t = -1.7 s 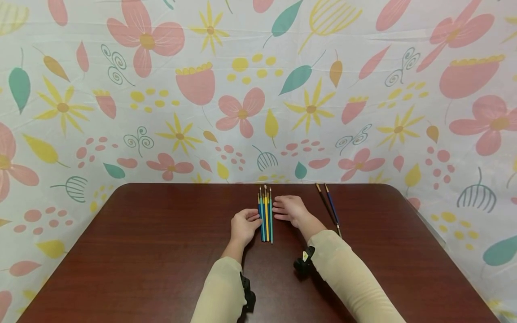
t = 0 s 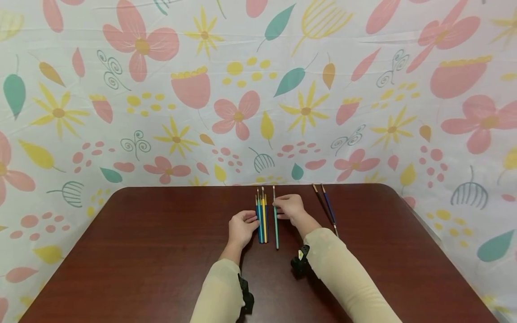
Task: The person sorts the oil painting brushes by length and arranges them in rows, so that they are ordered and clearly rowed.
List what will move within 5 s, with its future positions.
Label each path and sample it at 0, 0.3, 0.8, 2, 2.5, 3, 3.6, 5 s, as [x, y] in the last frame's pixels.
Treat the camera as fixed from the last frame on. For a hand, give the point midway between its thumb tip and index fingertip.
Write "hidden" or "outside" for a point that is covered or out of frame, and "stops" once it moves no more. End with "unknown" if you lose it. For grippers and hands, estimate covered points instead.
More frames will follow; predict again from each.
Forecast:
long mint green paintbrush: [275, 219] [283, 221] [297, 221] [337, 235] [349, 249] [352, 258] [350, 266] [344, 253]
right hand: [283, 200] [291, 200] [305, 200] [345, 211] [355, 225] [354, 234] [353, 241] [348, 225]

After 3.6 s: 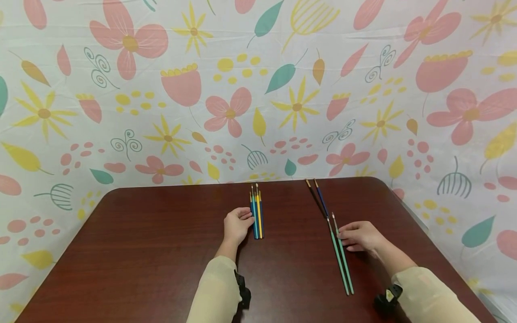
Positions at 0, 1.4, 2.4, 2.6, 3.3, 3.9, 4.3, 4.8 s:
long mint green paintbrush: [343, 254] [336, 239] stops
right hand: [345, 233] [341, 218] [303, 202] [297, 201] [279, 200] [274, 201] [270, 202] [268, 205]

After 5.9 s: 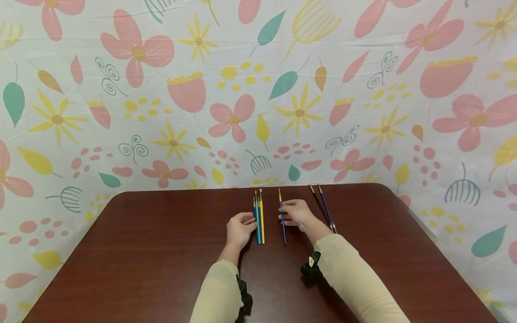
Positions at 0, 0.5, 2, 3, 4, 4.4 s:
short navy blue paintbrush: [283, 217] [292, 214] [317, 207] [328, 199] [326, 201] [323, 203]
right hand: [290, 205] [300, 203] [329, 200] [341, 193] stops

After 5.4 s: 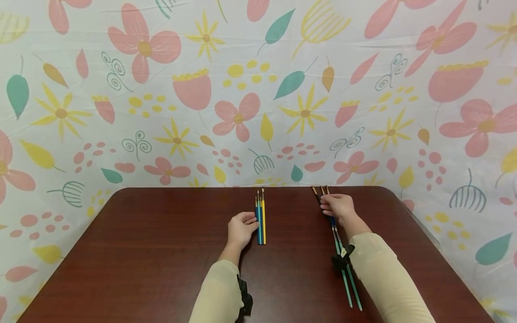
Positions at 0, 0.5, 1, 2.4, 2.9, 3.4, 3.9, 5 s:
long yellow paintbrush: [264, 217] [264, 217] [264, 217] [262, 216] [262, 215] [263, 215] [269, 217] [294, 226]
right hand: [332, 195] [320, 197] [303, 202] [272, 208] [270, 208] [271, 208] [276, 209] [301, 214]

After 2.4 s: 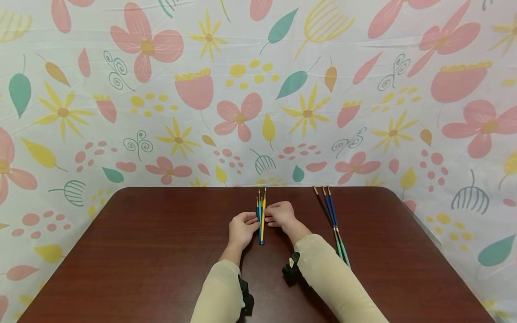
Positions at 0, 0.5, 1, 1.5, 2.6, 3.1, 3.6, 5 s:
long yellow paintbrush: [263, 216] [263, 215] [264, 215] [270, 218] [296, 226] [311, 229] [328, 229] [357, 262]
right hand: [273, 208] [271, 208] [272, 208] [278, 209] [303, 215] [318, 215] [336, 214] [359, 243]

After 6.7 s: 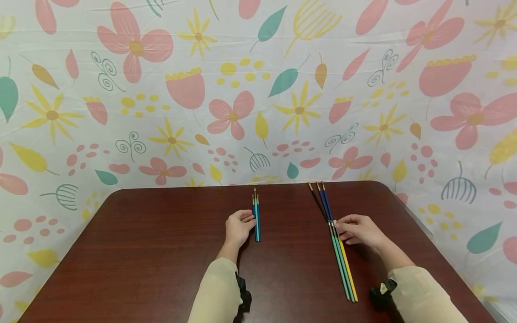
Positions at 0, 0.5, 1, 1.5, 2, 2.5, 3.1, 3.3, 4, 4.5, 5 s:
short bright blue paintbrush: [258, 217] [258, 217] [258, 217] [258, 217] [258, 217] [258, 217] [258, 217] [258, 216] [258, 215] [260, 215] [268, 214]
right hand: [345, 224] [326, 212] [309, 206] [294, 206] [281, 204] [273, 204] [271, 205] [269, 206] [264, 208] [266, 205] [275, 203]

